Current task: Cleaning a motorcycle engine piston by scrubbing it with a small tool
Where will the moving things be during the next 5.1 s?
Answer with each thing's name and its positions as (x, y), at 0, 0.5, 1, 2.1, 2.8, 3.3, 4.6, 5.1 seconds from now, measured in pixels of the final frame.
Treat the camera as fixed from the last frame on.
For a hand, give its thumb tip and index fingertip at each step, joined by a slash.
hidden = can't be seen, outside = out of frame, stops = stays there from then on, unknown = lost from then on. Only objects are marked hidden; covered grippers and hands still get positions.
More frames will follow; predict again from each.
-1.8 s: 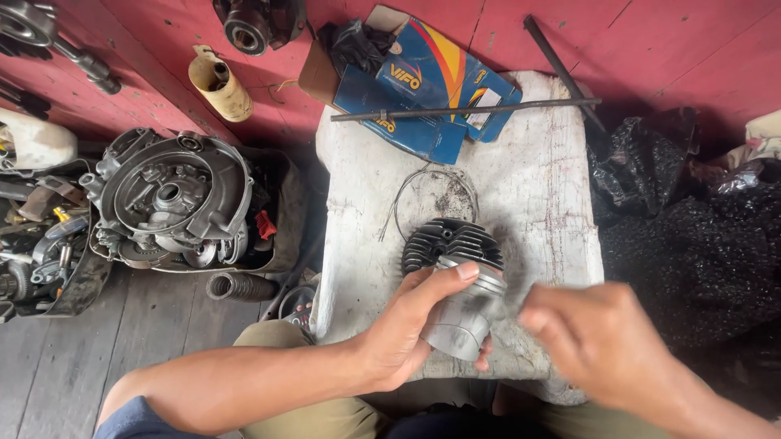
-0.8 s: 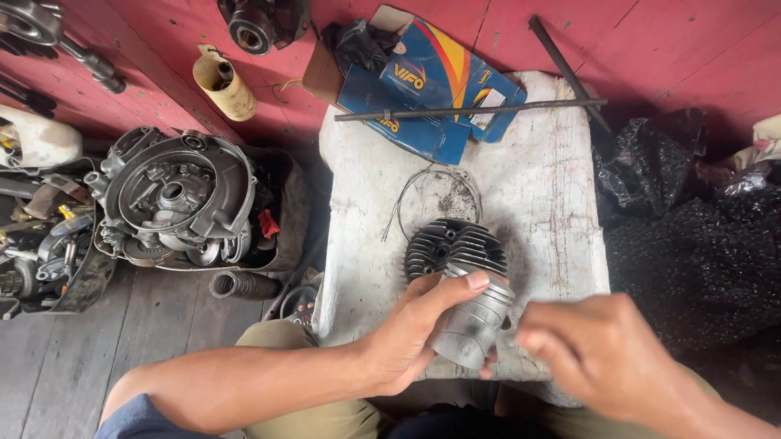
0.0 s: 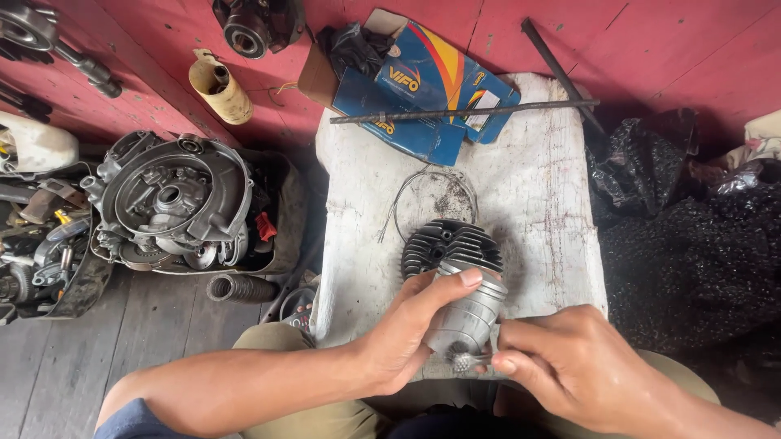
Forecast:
small toothbrush with dark bristles: (483, 360) (519, 307) (516, 311) (499, 334) (524, 295) (499, 334) (502, 320) (518, 296)
left hand: (478, 272)/(499, 289) (474, 267)/(500, 297) (472, 269)/(496, 292) (475, 268)/(493, 305) (474, 267)/(498, 294) (476, 267)/(484, 306) (474, 266)/(483, 295) (480, 271)/(494, 291)
right hand: (497, 356)/(512, 370) (534, 305)/(557, 334) (531, 308)/(554, 336) (515, 333)/(527, 351) (537, 293)/(570, 326) (511, 334)/(516, 352) (516, 320)/(540, 345) (532, 296)/(561, 326)

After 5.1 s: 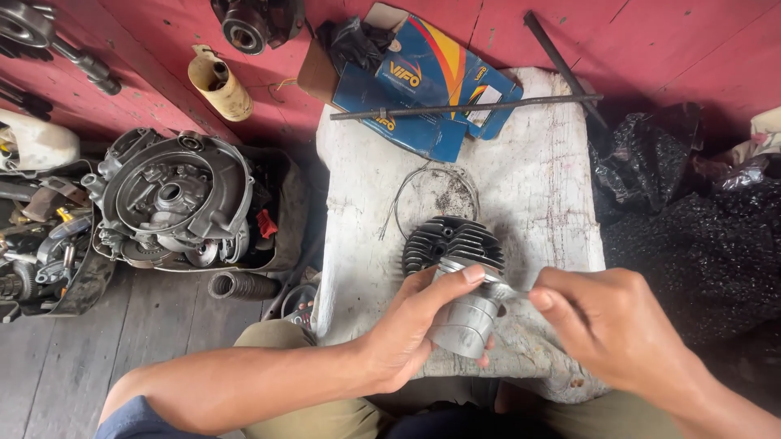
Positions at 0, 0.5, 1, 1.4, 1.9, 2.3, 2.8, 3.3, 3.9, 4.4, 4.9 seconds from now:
silver engine piston: (466, 309) (470, 307) (470, 306) (462, 290) (468, 307) (471, 306) (469, 303) (472, 312) (473, 304) (467, 306) (467, 307)
small toothbrush with dark bristles: (520, 294) (514, 310) (489, 349) (495, 345) (527, 289) (488, 348) (501, 323) (532, 308) (522, 312) (531, 299) (517, 319)
left hand: (481, 268)/(496, 288) (485, 273)/(495, 286) (485, 273)/(480, 283) (472, 255)/(483, 266) (482, 273)/(492, 279) (483, 274)/(483, 279) (458, 261)/(476, 277) (475, 279)/(472, 271) (465, 258)/(481, 277) (474, 272)/(496, 273) (474, 263)/(498, 293)
right hand: (534, 294)/(564, 323) (523, 309)/(527, 326) (498, 347)/(504, 355) (508, 345)/(549, 356) (539, 289)/(562, 321) (499, 348)/(527, 360) (513, 325)/(543, 345) (547, 308)/(567, 331) (531, 310)/(557, 341) (546, 299)/(570, 332) (530, 312)/(557, 344)

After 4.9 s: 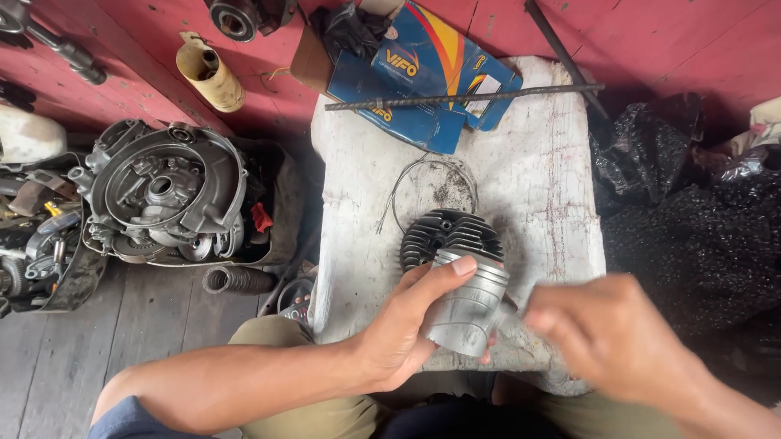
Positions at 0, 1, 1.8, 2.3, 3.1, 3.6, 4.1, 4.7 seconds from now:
silver engine piston: (466, 305) (487, 316) (477, 304) (472, 292) (469, 291) (480, 313) stops
small toothbrush with dark bristles: (516, 316) (538, 288) (539, 293) (544, 281) (548, 281) (548, 290) (542, 282) (537, 291)
left hand: (474, 260)/(497, 290) (507, 357)/(519, 275) (511, 342)/(504, 263) (506, 332)/(497, 250) (504, 328)/(494, 248) (516, 352)/(509, 273) (513, 349)/(510, 269) (512, 353)/(503, 269)
right hand: (530, 310)/(556, 341) (551, 289)/(576, 321) (554, 299)/(577, 333) (560, 282)/(584, 318) (566, 279)/(591, 316) (565, 283)/(598, 324) (558, 278)/(593, 318) (553, 292)/(592, 328)

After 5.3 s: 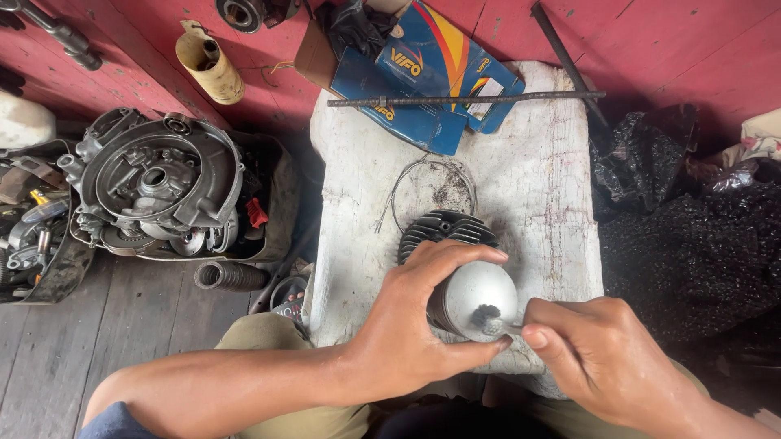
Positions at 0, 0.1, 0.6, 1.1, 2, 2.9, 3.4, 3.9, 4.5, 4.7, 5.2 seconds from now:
silver engine piston: (476, 300) (476, 295) (473, 284) (473, 289) (474, 298) (464, 286) (467, 283) (470, 287) (475, 298) (476, 301) (481, 313)
small toothbrush with dark bristles: (514, 330) (508, 332) (513, 324) (531, 304) (536, 283) (521, 306) (510, 318) (504, 323) (501, 319) (501, 317) (508, 302)
left hand: (508, 344)/(505, 260) (506, 339)/(504, 258) (490, 328)/(498, 243) (510, 330)/(497, 247) (511, 342)/(501, 256) (503, 324)/(491, 252) (500, 324)/(493, 251) (493, 329)/(493, 252) (504, 339)/(504, 266) (503, 341)/(504, 266) (506, 356)/(510, 278)
right hand: (530, 331)/(554, 354) (527, 335)/(550, 353) (533, 329)/(563, 349) (546, 307)/(579, 340) (551, 286)/(581, 323) (533, 311)/(565, 342) (527, 323)/(557, 349) (519, 327)/(547, 348) (517, 323)/(548, 342) (518, 322)/(550, 341) (525, 305)/(560, 333)

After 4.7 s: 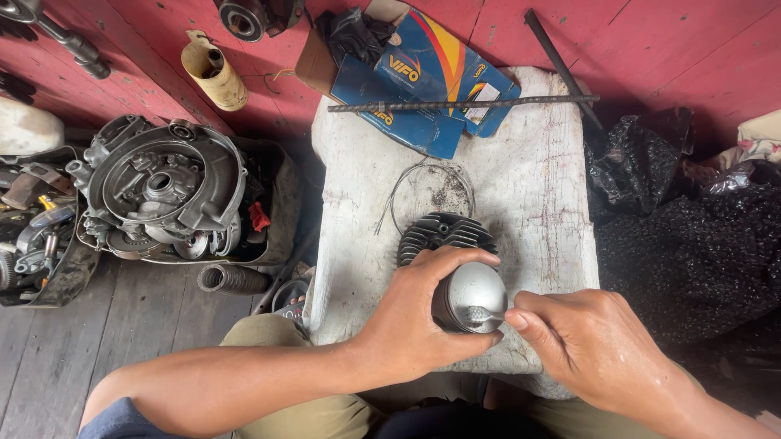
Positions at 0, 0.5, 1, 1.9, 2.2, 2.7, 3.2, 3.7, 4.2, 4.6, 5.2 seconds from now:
silver engine piston: (471, 298) (476, 310) (476, 317) (469, 296) (468, 298) (471, 306) (472, 310) stops
small toothbrush with dark bristles: (498, 316) (505, 301) (514, 284) (529, 281) (518, 316) (539, 280) (529, 318) (523, 321) (539, 290) stops
left hand: (498, 336)/(498, 264) (500, 351)/(504, 276) (504, 358)/(498, 274) (502, 340)/(498, 261) (500, 341)/(498, 260) (504, 350)/(501, 267) (505, 354)/(504, 271) stops
right hand: (513, 320)/(546, 339) (520, 303)/(555, 331) (529, 287)/(561, 317) (543, 286)/(576, 322) (533, 318)/(560, 348) (553, 284)/(580, 318) (545, 317)/(574, 349) (540, 312)/(571, 345) (553, 288)/(584, 327) (550, 288)/(573, 324) (550, 294)/(580, 331)

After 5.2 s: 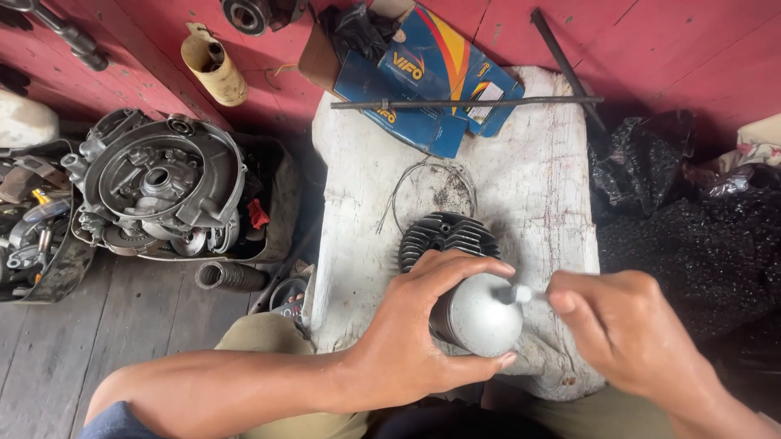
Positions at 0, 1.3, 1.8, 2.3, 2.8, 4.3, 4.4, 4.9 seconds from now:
silver engine piston: (480, 315) (482, 317) (483, 311) (483, 315) (480, 308) (483, 298) (480, 294) (501, 275)
small toothbrush with dark bristles: (541, 296) (530, 340) (543, 292) (532, 349) (542, 291) (529, 301) (529, 283) (560, 311)
left hand: (513, 359)/(511, 277) (513, 365)/(514, 278) (512, 356)/(514, 273) (510, 362)/(515, 277) (511, 352)/(508, 273) (516, 337)/(506, 262) (513, 330)/(503, 256) (546, 319)/(522, 231)
right hand: (555, 296)/(584, 333) (544, 337)/(571, 361) (558, 287)/(591, 320) (541, 345)/(570, 359) (556, 289)/(582, 320) (542, 301)/(573, 328) (547, 285)/(564, 306) (589, 324)/(585, 324)

